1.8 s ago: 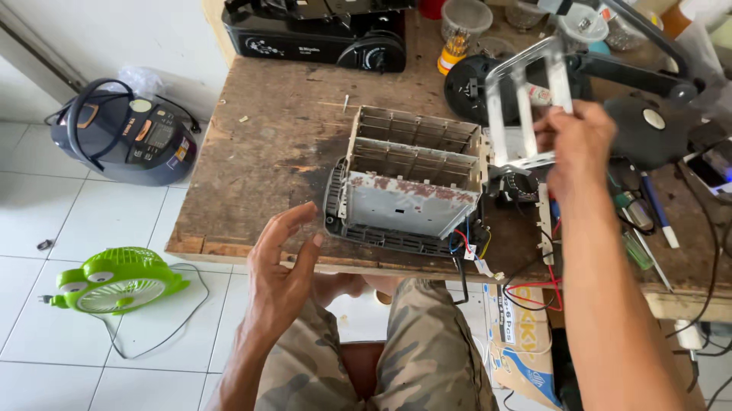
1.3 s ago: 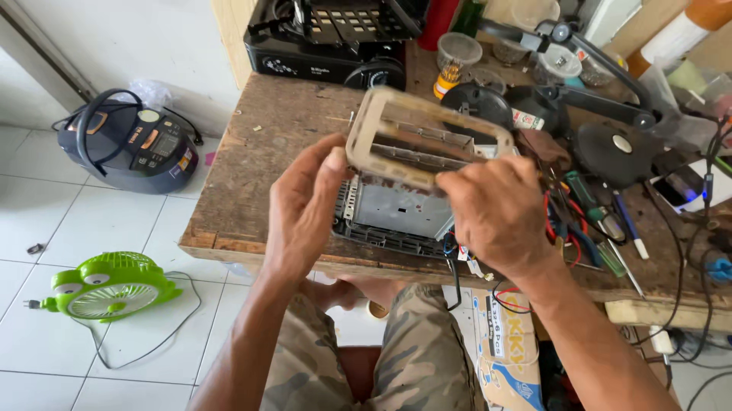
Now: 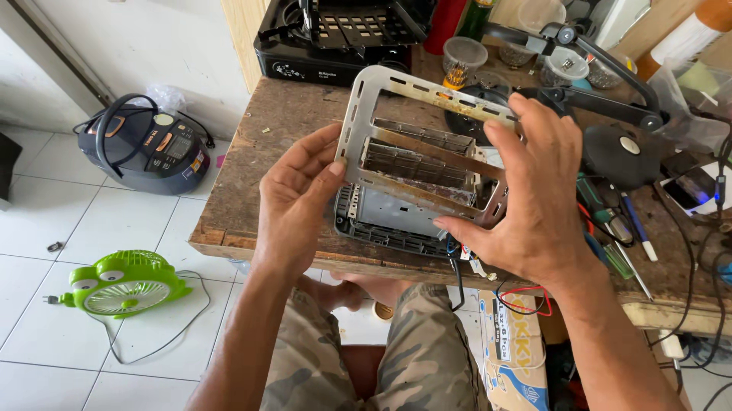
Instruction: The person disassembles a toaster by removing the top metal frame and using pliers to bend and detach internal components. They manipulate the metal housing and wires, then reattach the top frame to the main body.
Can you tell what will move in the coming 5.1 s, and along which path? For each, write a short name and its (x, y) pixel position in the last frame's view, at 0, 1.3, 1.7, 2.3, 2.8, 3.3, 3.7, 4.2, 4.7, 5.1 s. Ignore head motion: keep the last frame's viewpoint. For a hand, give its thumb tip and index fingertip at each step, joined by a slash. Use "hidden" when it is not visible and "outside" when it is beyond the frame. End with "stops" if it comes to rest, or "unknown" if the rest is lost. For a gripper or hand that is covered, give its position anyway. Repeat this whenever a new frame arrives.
metal toaster body with black base: (409, 196) (409, 196) (409, 196) (409, 196) (409, 196) (409, 200) (410, 202) (412, 204) (414, 203) (427, 198)
left hand: (344, 164)/(341, 127) (356, 163)/(355, 136) (357, 161)/(356, 141) (355, 163)/(357, 143) (363, 122)/(357, 114) (368, 129)/(367, 115) (367, 123)/(362, 119) (369, 128)/(366, 126) (370, 128)/(363, 122) (399, 134)/(386, 91)
right hand: (433, 220)/(491, 127) (447, 211)/(476, 108) (448, 205)/(469, 105) (448, 206)/(462, 112) (448, 208)/(461, 113) (444, 218)/(465, 119) (445, 224)/(460, 125) (446, 232)/(455, 138) (443, 229)/(459, 133) (494, 219)/(507, 157)

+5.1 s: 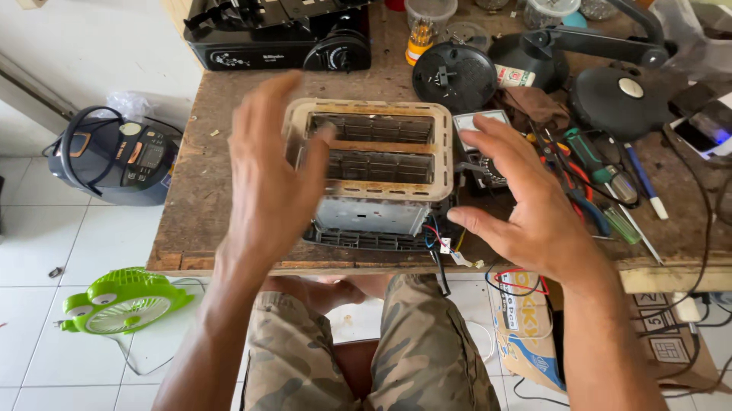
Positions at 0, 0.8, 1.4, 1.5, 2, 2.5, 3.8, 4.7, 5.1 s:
slotted metal toaster top frame: (368, 148) (368, 148) (366, 149) (377, 151) (428, 188) (429, 195) (436, 205) (434, 211) (434, 215)
metal toaster body with black base: (371, 198) (371, 198) (366, 199) (372, 200) (380, 201) (381, 203) (383, 209) (381, 212) (381, 215)
left hand: (325, 128)/(297, 77) (401, 212)/(406, 178) (348, 214)/(324, 172) (353, 217)/(333, 180) (389, 248)/(359, 195) (385, 252)/(365, 199) (380, 262)/(375, 214) (379, 266)/(369, 220) (381, 270)/(377, 225)
right hand: (455, 212)/(463, 136) (446, 213)/(460, 155) (463, 185)/(458, 191) (471, 188)/(471, 195) (525, 198)/(516, 191) (525, 201)/(517, 195) (528, 207)/(525, 203) (522, 217)/(506, 198) (522, 216)/(512, 206)

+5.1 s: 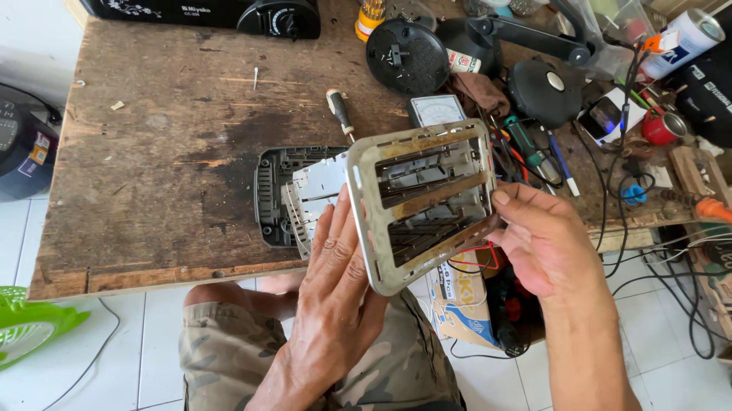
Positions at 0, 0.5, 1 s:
slotted metal toaster top frame: (424, 203) (427, 205) (445, 212)
left hand: (375, 266)/(378, 218) (374, 265)/(377, 219) (376, 271)/(395, 228)
right hand: (498, 200)/(487, 190) (495, 197)/(502, 180) (483, 159)/(499, 140)

